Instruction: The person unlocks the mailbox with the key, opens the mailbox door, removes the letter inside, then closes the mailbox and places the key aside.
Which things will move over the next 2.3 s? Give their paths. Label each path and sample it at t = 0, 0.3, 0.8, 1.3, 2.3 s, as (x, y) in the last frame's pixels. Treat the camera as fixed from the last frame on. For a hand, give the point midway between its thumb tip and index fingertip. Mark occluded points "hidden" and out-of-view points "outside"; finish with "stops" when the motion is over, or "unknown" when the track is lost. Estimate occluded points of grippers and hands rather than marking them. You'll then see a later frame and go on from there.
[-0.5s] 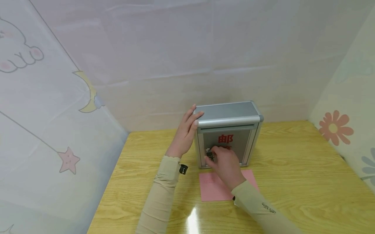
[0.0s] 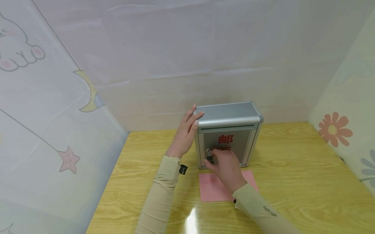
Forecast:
bunch of black-headed keys on a ring: (210, 157) (214, 162) (234, 172) (257, 172) (267, 176)
right hand: (212, 160) (214, 163) (234, 175) (258, 174) (271, 179)

